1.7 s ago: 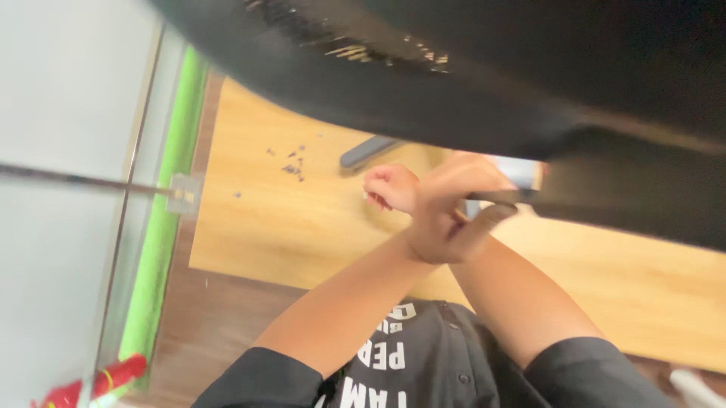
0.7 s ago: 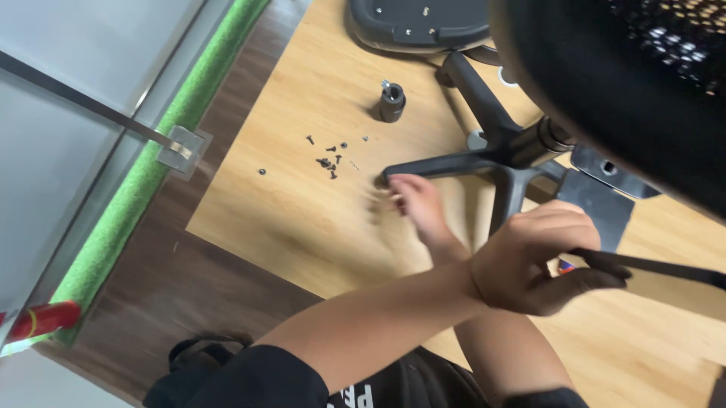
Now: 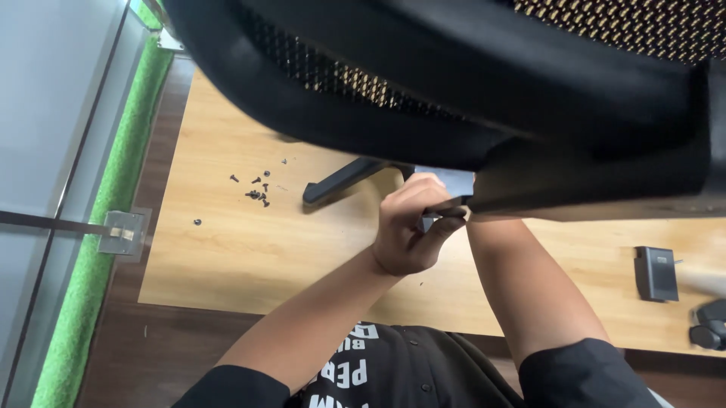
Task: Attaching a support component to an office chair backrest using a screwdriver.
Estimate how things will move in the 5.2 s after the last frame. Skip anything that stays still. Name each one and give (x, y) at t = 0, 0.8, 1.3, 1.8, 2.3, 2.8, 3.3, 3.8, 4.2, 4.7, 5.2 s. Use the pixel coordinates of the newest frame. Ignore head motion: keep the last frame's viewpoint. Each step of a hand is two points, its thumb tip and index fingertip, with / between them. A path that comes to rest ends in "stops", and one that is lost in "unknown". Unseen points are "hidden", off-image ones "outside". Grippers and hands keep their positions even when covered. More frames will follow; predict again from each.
black mesh backrest with metal support bar: (499, 57) (455, 58) (472, 43) (559, 21) (696, 49) outside outside outside outside (630, 33) (497, 52)
black wheeled chair base with gas lift and seat plate: (380, 170) (376, 204) (425, 170) (519, 159) (563, 226) (502, 236) (504, 263) (503, 287) (513, 288) (518, 310) (499, 230)
black plastic bracket cover: (601, 176) (619, 206) (662, 152) (702, 71) hidden hidden hidden hidden hidden hidden hidden
left hand: (468, 221)/(457, 216) (486, 259)/(465, 252) (506, 253)/(485, 243) (529, 236)/(501, 226) (630, 86)/(596, 123) outside outside (553, 88)/(520, 24) (551, 170)/(533, 111) (500, 185)/(482, 153) (442, 205)/(428, 189)
right hand: (470, 163)/(463, 160) (480, 191)/(474, 184) (489, 190)/(482, 179) (510, 110)/(502, 94) (535, 75)/(524, 51) (565, 45)/outside (681, 68)/(671, 57) outside/(720, 82) outside/(708, 42) (616, 11)/(592, 36) (480, 65)/(467, 78)

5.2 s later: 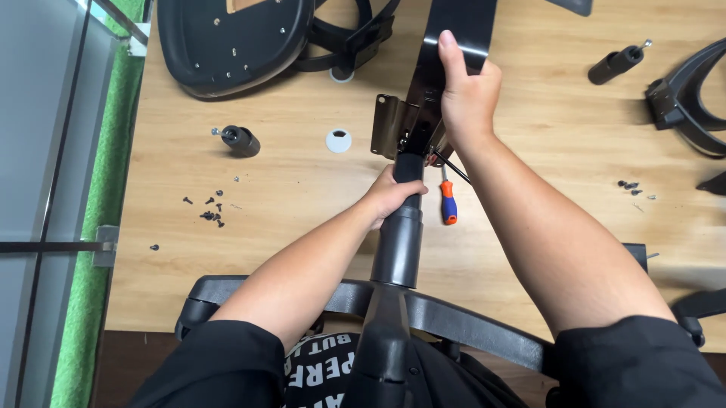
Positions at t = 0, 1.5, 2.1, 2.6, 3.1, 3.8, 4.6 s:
black mesh backrest with metal support bar: (465, 23) (398, 81) (386, 78) (388, 85) (383, 88) (391, 98) (393, 103)
black wheeled chair base with gas lift and seat plate: (395, 272) (372, 256) (373, 254) (375, 256) (372, 251) (370, 265) (372, 255)
left hand: (427, 190)/(414, 173) (385, 162)/(360, 146) (387, 167)/(363, 150) (385, 166)/(360, 152) (362, 168)/(351, 158) (356, 170)/(353, 174) (364, 131)/(352, 125)
right hand: (447, 40)/(437, 55) (390, 78)/(385, 97) (378, 77)/(374, 98) (379, 81)/(375, 100) (388, 83)/(377, 97) (397, 111)/(384, 127) (397, 112)/(384, 127)

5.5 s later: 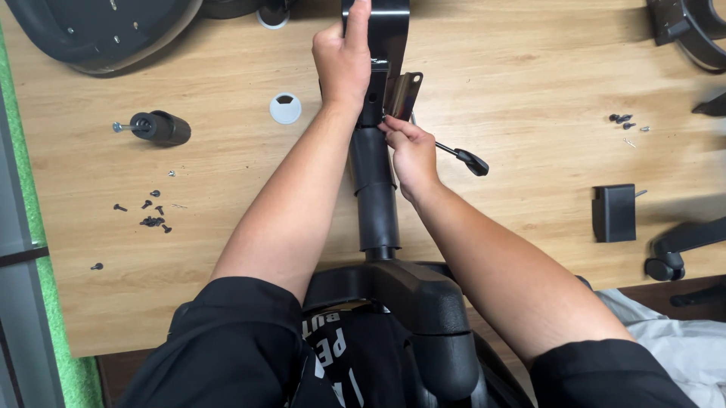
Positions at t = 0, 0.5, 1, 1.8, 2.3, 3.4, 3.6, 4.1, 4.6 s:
black mesh backrest with metal support bar: (383, 20) (381, 34) (383, 38) (391, 29) (386, 30) (394, 28) (395, 28) (398, 24) (402, 19)
small metal pivot pin: (355, 116) (355, 116) (355, 116) (355, 116) (355, 116) (360, 121) (362, 122) (359, 120) (315, 129)
left hand: (362, 1)/(359, 52) (350, 5)/(360, 48) (356, 9)/(356, 55) (362, 4)/(374, 44) (317, 52)/(323, 75) (353, 109)/(352, 122) (351, 109)/(353, 124) (348, 105)/(346, 114) (303, 106)/(299, 126)
right hand: (390, 130)/(385, 116) (390, 125)/(382, 120) (391, 124)/(384, 122) (362, 96)/(377, 64) (369, 89)/(383, 53) (373, 88)/(385, 59) (374, 88)/(385, 58) (376, 84)/(389, 53) (381, 82)/(391, 47)

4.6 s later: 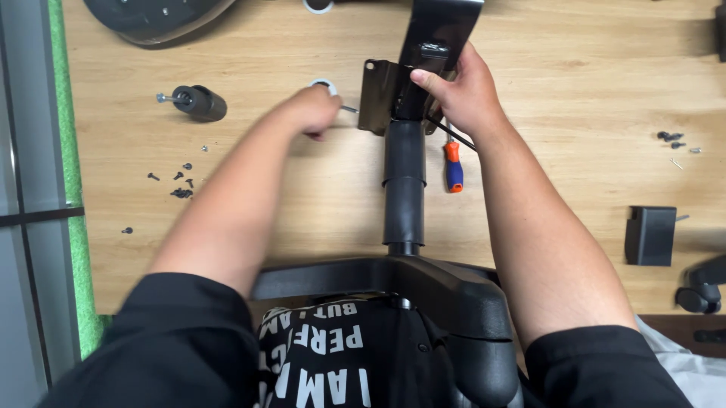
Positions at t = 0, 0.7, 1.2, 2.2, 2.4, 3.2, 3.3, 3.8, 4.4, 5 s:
black mesh backrest with metal support bar: (445, 16) outside outside outside outside (365, 57) (351, 58) (329, 80) (264, 248) hidden
black wheeled chair base with gas lift and seat plate: (404, 244) (368, 253) (381, 252) (412, 242) (413, 242) (412, 259) (411, 265) (439, 276) outside hidden
small metal pivot pin: (348, 109) (205, 169) (193, 180) stops
left hand: (335, 93)/(327, 113) (229, 164)/(222, 171) (248, 123)/(233, 127) outside outside (393, 18)/outside (381, 11)/outside (349, 71)/outside unknown
right hand: (416, 75)/(430, 43) (413, 73)/(425, 43) (425, 67)/(440, 33) (418, 106)/(429, 55) (440, 105)/(446, 38) (434, 125)/(409, 141) (437, 139)/(411, 159) (479, 134)/(456, 146) (672, 3)/(620, 6) unknown

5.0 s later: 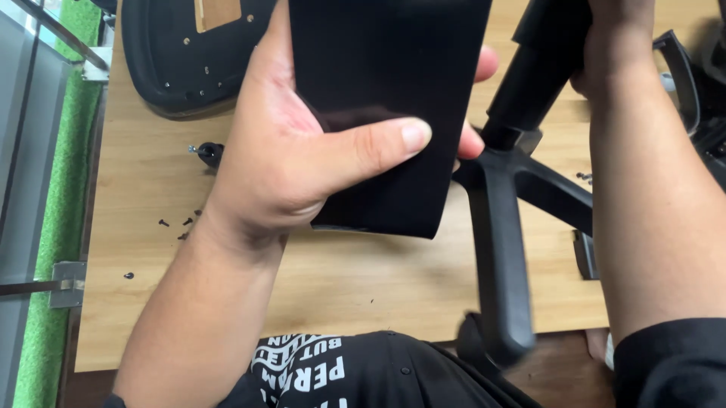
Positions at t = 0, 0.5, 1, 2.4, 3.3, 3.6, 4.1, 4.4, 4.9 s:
black mesh backrest with metal support bar: (386, 79) (369, 15) (354, 20) (345, 54) (346, 159) (341, 185) (344, 202) (343, 204) (338, 203)
black wheeled chair base with gas lift and seat plate: (505, 147) (465, 103) (457, 107) (438, 132) (434, 159) stops
black plastic bracket cover: hidden outside (328, 21) (334, 60) (350, 190) (338, 240) (349, 251) stops
left hand: (414, 129)/outside (385, 189)/(383, 84) (370, 201)/(367, 121) (365, 228)/(357, 155) (355, 318)/(359, 269) (349, 299)/(350, 290) (357, 305)/(356, 298) (359, 299)/(358, 294) (358, 296)/(357, 289)
right hand: outside (522, 4)/(524, 1) (544, 6)/(535, 6) (453, 80)/(448, 70) (476, 146)/(447, 148) (442, 193)/(431, 205) (433, 218)/(420, 230) (426, 218)/(418, 230) (420, 218)/(416, 228)

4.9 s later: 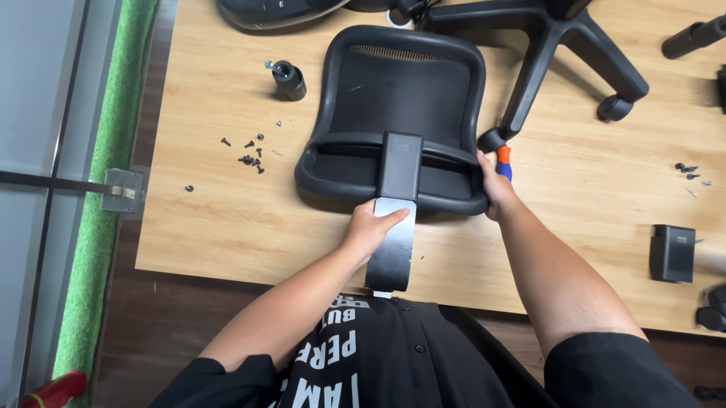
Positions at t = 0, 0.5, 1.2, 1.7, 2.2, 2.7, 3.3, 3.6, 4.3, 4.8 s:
black mesh backrest with metal support bar: (397, 119) (401, 111) (398, 110) (398, 109) (399, 118) (392, 126) (402, 124) (402, 120) (403, 135) (402, 141)
black plastic bracket cover: (400, 165) (402, 161) (407, 153) (409, 152) (408, 161) (399, 175) (401, 165) (398, 162) (421, 136) (359, 117)
left hand: (404, 211)/(403, 206) (407, 221)/(406, 204) (410, 224)/(409, 210) (412, 226)/(408, 212) (408, 230)/(398, 227) (393, 206)/(403, 152) (406, 202)/(417, 186) (402, 199)/(411, 183) (411, 129)/(427, 119) (343, 111)/(335, 97)
right hand: (479, 151)/(471, 165) (395, 201)/(401, 135) (404, 195)/(385, 172) (401, 195)/(385, 183) (405, 207)/(390, 194) (409, 217)/(416, 196) (414, 212)/(417, 198) (415, 206)/(420, 200) (415, 191)/(417, 191) (492, 181)/(484, 183)

